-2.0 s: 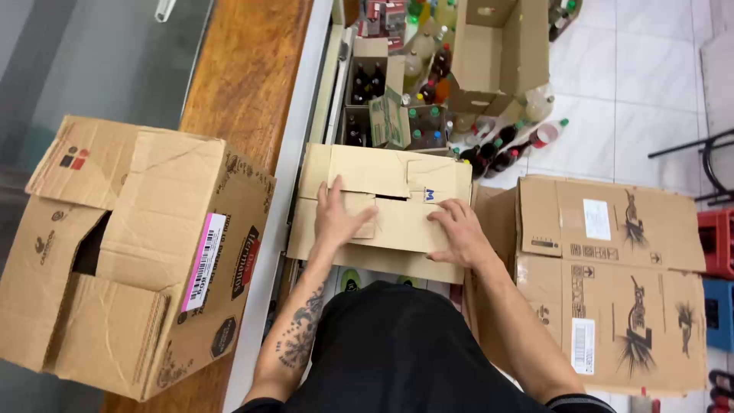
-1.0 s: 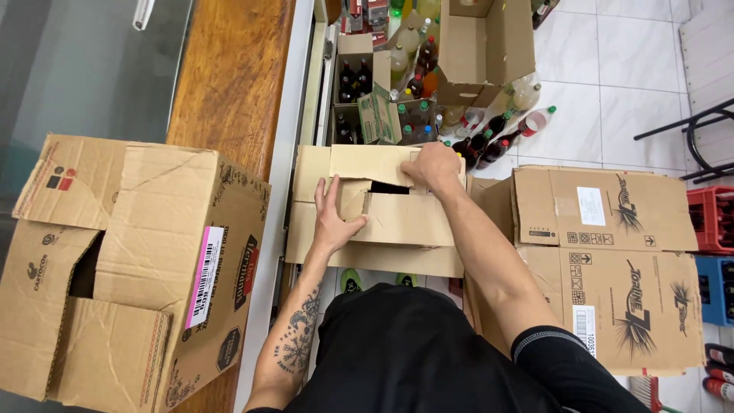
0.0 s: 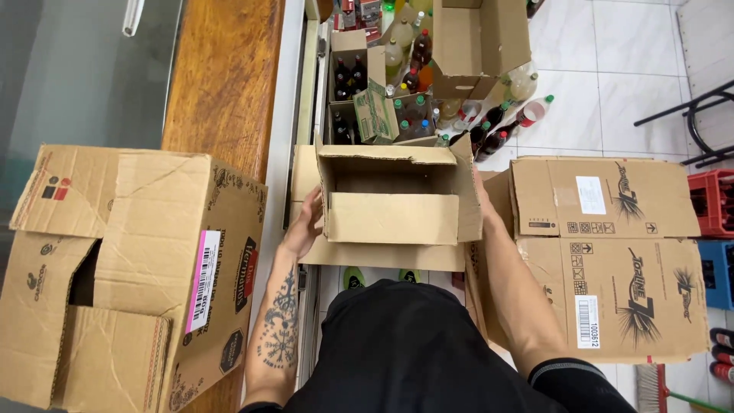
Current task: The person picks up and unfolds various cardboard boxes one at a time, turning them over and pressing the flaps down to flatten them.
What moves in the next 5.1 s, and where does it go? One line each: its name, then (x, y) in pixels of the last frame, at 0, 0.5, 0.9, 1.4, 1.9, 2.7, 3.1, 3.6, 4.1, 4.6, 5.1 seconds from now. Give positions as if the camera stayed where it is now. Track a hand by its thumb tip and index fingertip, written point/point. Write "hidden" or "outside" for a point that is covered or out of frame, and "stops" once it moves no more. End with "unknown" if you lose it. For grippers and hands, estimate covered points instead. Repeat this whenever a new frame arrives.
cream Mantekitas cardboard box: (396, 195) (397, 191) (399, 167) (394, 173) (397, 192) (394, 189) (391, 188) (396, 192) (398, 175) (433, 163) (471, 147)
left hand: (303, 202)/(318, 185) (307, 170)/(321, 172) (301, 161)/(320, 159) (304, 180)/(316, 173) (376, 214)/(329, 158) (372, 208)/(340, 149) (331, 196)/(286, 143) (279, 188)/(263, 154) (286, 141)/(251, 117) (332, 114)/(289, 64) (342, 76)/(342, 70)
right hand: (470, 162)/(464, 168) (471, 171)/(457, 176) (495, 178)/(479, 179) (487, 179)/(473, 164) (425, 174)/(465, 140) (411, 160)/(452, 148) (467, 157)/(463, 156) (466, 240)/(464, 218) (451, 230)/(458, 216) (509, 205)/(518, 199) (534, 213)/(547, 205)

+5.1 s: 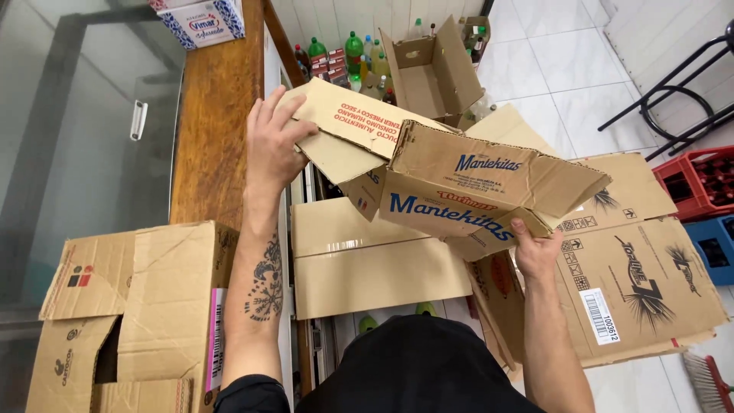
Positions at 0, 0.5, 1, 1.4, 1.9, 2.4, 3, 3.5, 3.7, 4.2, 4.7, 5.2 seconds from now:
cream Mantekitas cardboard box: (436, 172) (424, 167) (417, 180) (407, 166) (493, 173) (600, 223) (598, 256) (592, 248) (598, 247) (596, 240) stops
left hand: (314, 136)/(313, 132) (283, 134)/(298, 98) (295, 141)/(298, 107) (317, 141)/(273, 115) (357, 165)/(355, 161) (460, 165)/(464, 145) (489, 204)/(486, 174) (484, 194)/(484, 173) (479, 192)/(482, 171) (387, 202)/(373, 175) (329, 308)/(309, 294) outside
right hand: (508, 218)/(517, 209) (489, 216)/(497, 207) (474, 232)/(478, 222) (502, 213)/(513, 206) (594, 244)/(617, 235) (702, 315)/(729, 314) (670, 336)/(718, 359) (658, 330)/(707, 346) (657, 337)/(711, 345) (533, 207)/(542, 185) (344, 201)/(330, 190) (251, 226)/(241, 211)

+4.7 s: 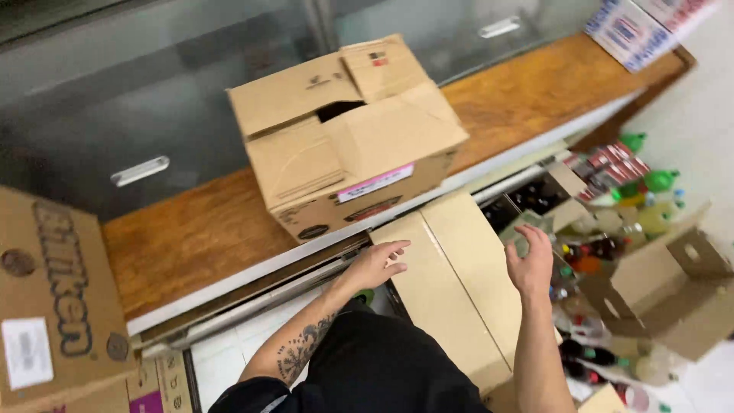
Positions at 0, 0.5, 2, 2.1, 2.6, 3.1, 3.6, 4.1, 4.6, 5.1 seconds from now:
brown Dos Hermanos cardboard box: (347, 138) (347, 138) (543, 259) (536, 270) (478, 292) (484, 291) (483, 292) (486, 291) (490, 294) (489, 299)
left hand: (404, 266)/(409, 243) (269, 226)/(260, 216) (459, 222)/(477, 186) (459, 228)/(480, 195) (427, 251)/(451, 237) (474, 288)/(485, 240) (464, 290)/(491, 243) (468, 285)/(494, 240) (464, 268)/(490, 215) (461, 251)/(487, 203)
right hand: (508, 244)/(514, 226) (458, 170)/(470, 156) (578, 375)/(585, 367) (564, 386)/(575, 380) (505, 373)/(509, 378) (521, 301)/(568, 320) (513, 294)/(565, 314) (529, 310)/(572, 322) (554, 329)/(591, 331) (568, 355)/(582, 343)

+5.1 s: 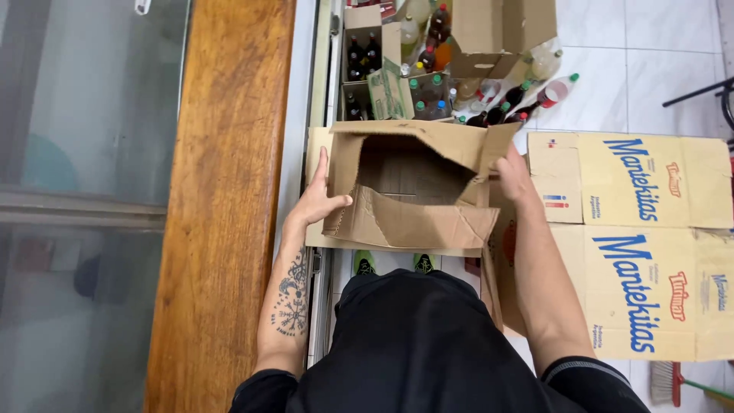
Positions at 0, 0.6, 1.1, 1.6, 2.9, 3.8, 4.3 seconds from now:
brown Dos Hermanos cardboard box: (413, 186) (417, 180) (413, 177) (412, 131) (394, 159) stops
left hand: (352, 199)/(323, 142) (322, 189)/(318, 160) (303, 151)/(315, 149) (272, 128)/(289, 105) (326, 176)/(304, 148) (371, 194)/(332, 138) (365, 196)/(329, 133)
right hand: (489, 162)/(488, 140) (535, 151)/(521, 147) (527, 153)/(512, 140) (531, 137)/(523, 132) (464, 156)/(494, 124) (401, 126)/(458, 79) (430, 121)/(469, 71)

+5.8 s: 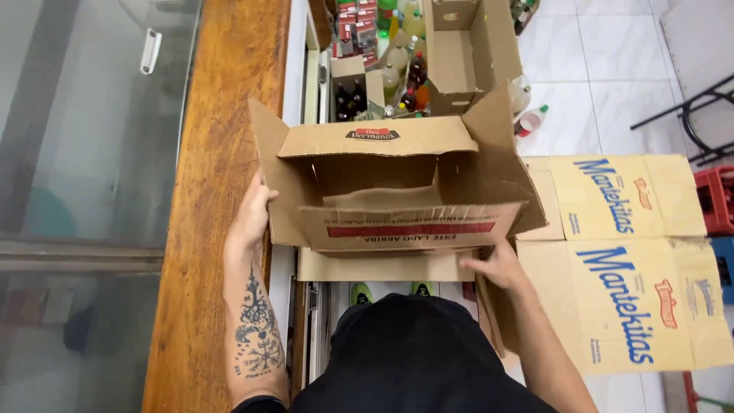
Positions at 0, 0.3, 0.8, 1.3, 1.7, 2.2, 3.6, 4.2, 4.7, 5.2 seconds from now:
brown Dos Hermanos cardboard box: (393, 184) (407, 167) (454, 123) (523, 155) (599, 169) (626, 249) (624, 258) stops
left hand: (278, 193)/(266, 159) (267, 163)/(263, 121) (321, 53)/(302, 12) (343, 84)/(340, 95) (440, 94)/(439, 79) (540, 142)/(535, 124) (477, 222)/(458, 193) (328, 290)/(297, 271) outside outside
right hand: (462, 268)/(479, 223) (479, 236)/(512, 210) (536, 221)/(551, 215) (626, 291)/(643, 285) (685, 322)/(691, 313) (657, 372)/(681, 369) (621, 330)/(655, 327) (460, 309)/(471, 283) (380, 370)/(366, 359) outside/(384, 410)

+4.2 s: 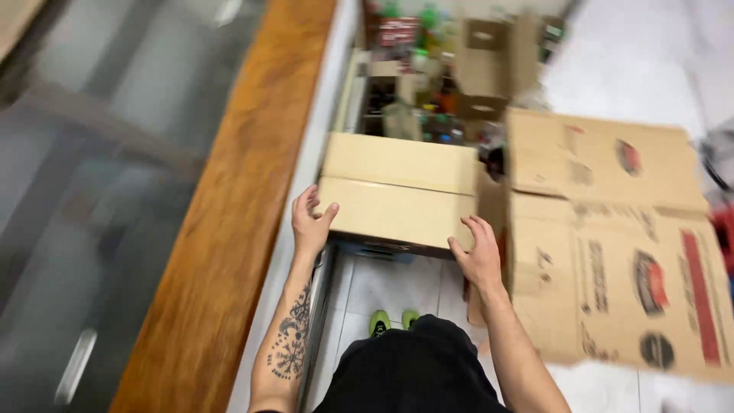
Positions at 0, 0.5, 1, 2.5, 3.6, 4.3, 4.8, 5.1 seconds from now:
narrow brown Billiken cardboard box: hidden outside outside outside (326, 191) (397, 168) (403, 161) (407, 158)
left hand: (337, 205)/(314, 186) (239, 360)/(207, 361) outside outside (395, 281)/(318, 261) (408, 221)/(370, 201) (395, 198)/(395, 195) (379, 141)/(363, 114)
right hand: (449, 241)/(462, 219) (370, 290)/(360, 279) (380, 347)/(369, 340) outside (435, 202)/(417, 175) (461, 184)/(454, 163) (466, 161)/(487, 173) (441, 174)/(477, 155)

